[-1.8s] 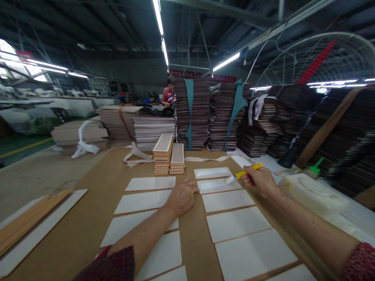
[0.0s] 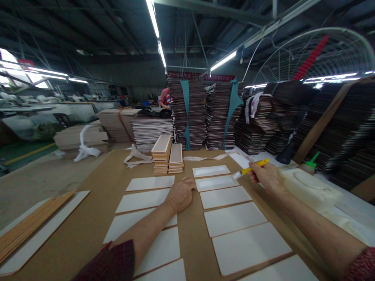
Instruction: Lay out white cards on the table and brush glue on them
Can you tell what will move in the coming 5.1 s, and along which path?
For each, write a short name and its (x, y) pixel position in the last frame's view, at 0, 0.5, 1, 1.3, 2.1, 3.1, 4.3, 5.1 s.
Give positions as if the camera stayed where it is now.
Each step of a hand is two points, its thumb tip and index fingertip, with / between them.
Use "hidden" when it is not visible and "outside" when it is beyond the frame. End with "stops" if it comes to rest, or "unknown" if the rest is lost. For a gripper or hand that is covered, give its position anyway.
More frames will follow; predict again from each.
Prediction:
yellow-handled glue brush: (250, 169) (237, 183) (227, 186) (228, 187) (259, 180) (248, 200) (264, 201) (289, 200)
left hand: (189, 191)/(197, 192) (193, 211)/(206, 209) (195, 223)/(208, 214) (195, 223)/(209, 215) (198, 218)/(209, 214) (201, 248)/(214, 241) (199, 253)/(214, 243) (199, 252)/(214, 244)
right hand: (249, 162)/(250, 167) (237, 176)/(237, 182) (227, 179)/(226, 184) (227, 179)/(227, 184) (256, 173)/(257, 179) (249, 192)/(249, 198) (261, 193)/(262, 201) (286, 192)/(290, 203)

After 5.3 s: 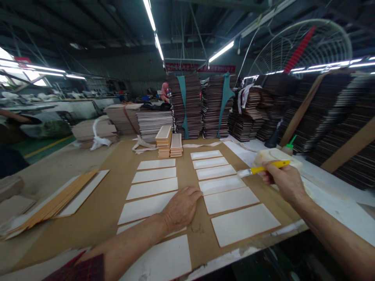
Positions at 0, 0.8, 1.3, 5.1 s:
yellow-handled glue brush: (263, 169) (235, 192) (249, 189) hidden
left hand: (193, 202)/(204, 198) (202, 224)/(211, 217) (200, 223)/(211, 218) (170, 273)/(181, 256)
right hand: (262, 164)/(262, 168) (233, 186)/(235, 190) (248, 183)/(250, 189) unknown

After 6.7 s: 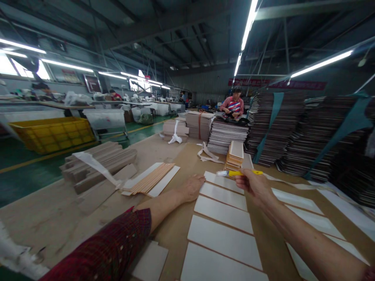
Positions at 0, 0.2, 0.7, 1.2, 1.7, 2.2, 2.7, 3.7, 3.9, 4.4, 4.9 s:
yellow-handled glue brush: hidden (229, 173) (223, 175) (226, 175) (246, 178) (256, 180) (238, 175) (261, 179) (258, 177) (229, 181) (226, 183)
left hand: (206, 191)/(207, 183) (206, 190)/(206, 187) (204, 189)/(205, 187) (206, 190)/(204, 188) (205, 189)/(204, 187) (206, 189)/(204, 187) (205, 188)/(204, 186) (206, 188)/(204, 186) (201, 185)/(203, 183) (188, 198)/(202, 196) (191, 199)/(202, 197)

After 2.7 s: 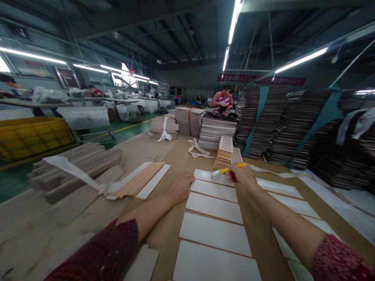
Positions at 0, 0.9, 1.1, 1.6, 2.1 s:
yellow-handled glue brush: (229, 169) (250, 172) (246, 170) (220, 176) (216, 178)
left hand: (197, 185)/(196, 183) (198, 185)/(196, 183) (193, 182)/(194, 179) (180, 196)/(194, 193) (182, 197)/(194, 194)
right hand: (228, 163)/(228, 165) (247, 166)/(247, 169) (247, 163)/(246, 167) (219, 169)/(218, 172) (215, 172)/(214, 176)

